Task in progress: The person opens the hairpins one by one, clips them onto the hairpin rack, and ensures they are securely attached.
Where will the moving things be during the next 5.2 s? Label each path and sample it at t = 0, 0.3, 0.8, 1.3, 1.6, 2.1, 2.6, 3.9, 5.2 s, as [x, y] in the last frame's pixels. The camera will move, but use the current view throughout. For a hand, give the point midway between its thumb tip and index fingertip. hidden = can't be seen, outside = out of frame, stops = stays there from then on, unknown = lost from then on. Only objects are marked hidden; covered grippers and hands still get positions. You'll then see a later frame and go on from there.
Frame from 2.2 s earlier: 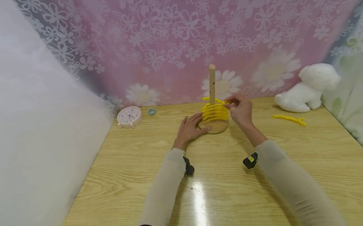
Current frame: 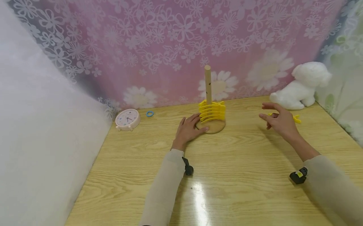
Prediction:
yellow plastic hair clip: [296, 119] [296, 119] [296, 119] [296, 119] [283, 117] [276, 118] [263, 107] [217, 97] [212, 100]
right hand: [264, 109] [281, 111] [296, 113] [296, 118] [296, 120] [291, 118] [277, 110] [230, 99] [225, 102]

